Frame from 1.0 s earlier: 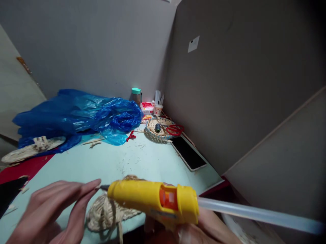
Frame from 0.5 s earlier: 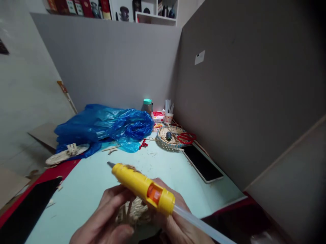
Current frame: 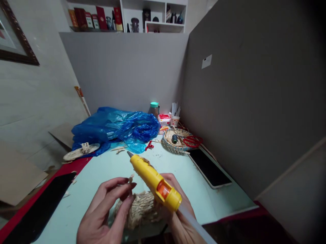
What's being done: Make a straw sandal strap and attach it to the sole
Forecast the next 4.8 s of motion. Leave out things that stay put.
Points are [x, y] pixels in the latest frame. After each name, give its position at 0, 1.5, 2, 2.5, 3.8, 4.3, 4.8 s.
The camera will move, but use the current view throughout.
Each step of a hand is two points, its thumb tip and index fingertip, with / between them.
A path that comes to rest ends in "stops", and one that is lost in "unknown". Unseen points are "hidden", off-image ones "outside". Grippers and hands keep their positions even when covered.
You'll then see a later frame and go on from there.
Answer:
yellow hot glue gun: [155, 183] [143, 191] [146, 194] [147, 193] [149, 191] [150, 190] [155, 192]
left hand: [133, 192]/[136, 192] [156, 195]/[149, 177] [159, 198]/[149, 179] [160, 201]/[151, 182] [164, 199]/[152, 185] [163, 195]/[154, 182] [163, 199]/[156, 187]

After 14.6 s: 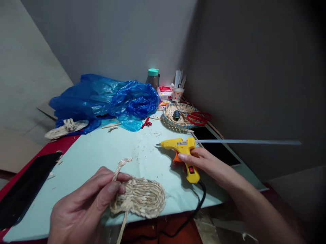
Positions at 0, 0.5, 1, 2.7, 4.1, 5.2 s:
woven straw sandal sole: [139, 197] [139, 197] [129, 189] [131, 199] [130, 206] [139, 203]
braided straw strap: hidden hidden [133, 192] [146, 200] [138, 218] [145, 211]
right hand: [177, 153]/[176, 166] [180, 167]/[180, 166] [136, 201]/[122, 202] [146, 180]/[144, 184] [146, 209]/[134, 195] [146, 196]/[141, 185]

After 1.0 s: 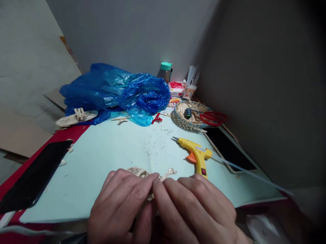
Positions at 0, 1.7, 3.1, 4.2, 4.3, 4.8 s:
woven straw sandal sole: [145, 184] [144, 193] [143, 201] [151, 198] stops
braided straw strap: [154, 188] [163, 197] [157, 215] [161, 208] [166, 211] [170, 212]
left hand: [148, 192]/[163, 181] [142, 177]/[140, 169] [146, 191]/[146, 180] [154, 183]/[155, 175] [155, 185]/[156, 176] [151, 172]/[153, 165]
right hand: [160, 198]/[147, 199] [163, 177]/[161, 181] [166, 207]/[156, 192] [160, 193]/[155, 181] [162, 194]/[155, 183] [161, 188]/[154, 187]

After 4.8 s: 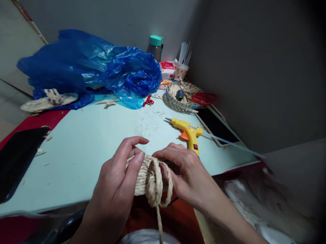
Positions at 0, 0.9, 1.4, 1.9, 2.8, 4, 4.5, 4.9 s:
woven straw sandal sole: [147, 176] [144, 172] [150, 176] [151, 176] [159, 184] [167, 164] [153, 168] [149, 172]
braided straw strap: [166, 183] [158, 182] [152, 176] [148, 173] [164, 189] [177, 159] [145, 152] [140, 153]
left hand: [145, 149]/[147, 143] [146, 154]/[146, 148] [150, 159]/[148, 150] [152, 158]/[151, 150] [158, 164]/[162, 159] [132, 137]/[135, 131] [132, 156]/[137, 139] [122, 157]/[134, 142]
right hand: [156, 165]/[149, 164] [160, 165]/[156, 170] [157, 157]/[154, 163] [155, 159]/[154, 162] [164, 169]/[159, 170] [171, 150]/[171, 148] [151, 154]/[146, 141] [176, 155]/[169, 151]

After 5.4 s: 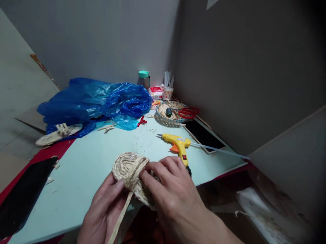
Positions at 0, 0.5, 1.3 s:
woven straw sandal sole: [137, 179] [134, 173] [142, 172]
left hand: [126, 172]/[133, 157] [122, 167]/[125, 154] [128, 169]/[127, 158]
right hand: [147, 184]/[142, 178] [158, 182]/[143, 168] [166, 173]/[156, 166]

